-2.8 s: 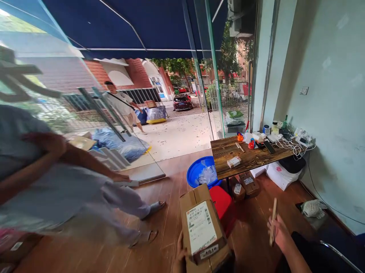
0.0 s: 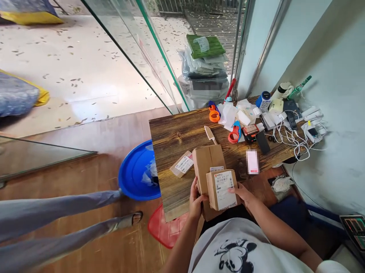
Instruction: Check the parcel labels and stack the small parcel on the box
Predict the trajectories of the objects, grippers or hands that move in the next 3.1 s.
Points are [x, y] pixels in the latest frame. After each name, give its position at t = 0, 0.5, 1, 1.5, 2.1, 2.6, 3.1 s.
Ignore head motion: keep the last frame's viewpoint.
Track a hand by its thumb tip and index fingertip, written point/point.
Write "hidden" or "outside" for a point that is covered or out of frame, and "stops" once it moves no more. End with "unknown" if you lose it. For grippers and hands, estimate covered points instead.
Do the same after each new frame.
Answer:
large flat cardboard box: [210, 174] [205, 182] [200, 183] [200, 182] [197, 184] [201, 185] [203, 183]
small square cardboard box with white label: [223, 190] [234, 183] [240, 179] [239, 176] [232, 174] [232, 165] [231, 166]
left hand: [205, 197]/[197, 176] [197, 199]/[189, 178] [192, 201]/[183, 179] [192, 200]/[182, 179] [191, 202]/[179, 181] [190, 205]/[181, 181] [191, 205]/[183, 179]
right hand: [227, 191]/[228, 186] [241, 184]/[239, 180] [248, 180]/[246, 175] [246, 178]/[243, 174] [238, 174]/[234, 175] [236, 168]/[240, 165] [217, 187]/[217, 182]

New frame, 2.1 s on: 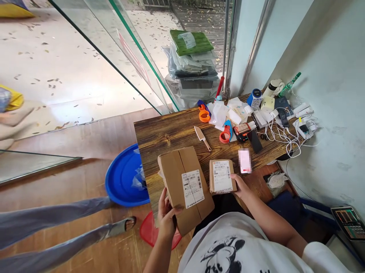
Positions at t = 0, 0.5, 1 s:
small square cardboard box with white label: [222, 176] [223, 167] [222, 168]
right hand: [229, 176]/[226, 176] [227, 170]/[232, 166] [207, 191]/[207, 185]

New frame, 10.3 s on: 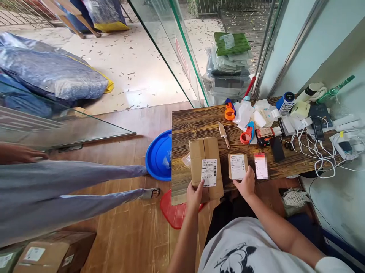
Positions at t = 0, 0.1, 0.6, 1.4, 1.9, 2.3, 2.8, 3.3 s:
large flat cardboard box: [206, 168] [206, 169] [208, 169] [201, 175] [178, 197] [186, 189] [193, 181] [195, 180]
small slim labeled parcel: [186, 160] [186, 160] [186, 160] [186, 160] [186, 160] [185, 162] [178, 171] [169, 176]
left hand: [203, 180]/[196, 179] [201, 179]/[197, 178] [202, 181]/[200, 178] [194, 197]/[192, 184] [173, 217]/[171, 206] unknown
right hand: [233, 178]/[248, 165] [234, 178]/[248, 165] [229, 178]/[249, 164] [217, 192]/[220, 175] [209, 171]/[211, 158] [206, 161]/[195, 152] [213, 170]/[206, 154] [202, 172]/[206, 150]

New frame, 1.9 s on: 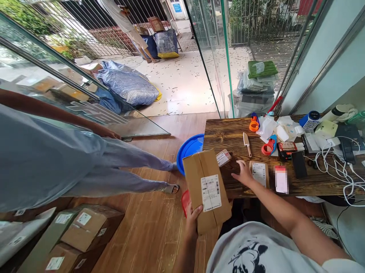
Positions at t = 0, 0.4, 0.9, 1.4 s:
large flat cardboard box: [206, 190] [212, 185] [217, 180] [219, 179]
small slim labeled parcel: [223, 158] [217, 161] [219, 163] [212, 166]
right hand: [231, 174]/[234, 163] [228, 165]/[220, 155] [236, 173]/[231, 158] [226, 173]/[232, 155]

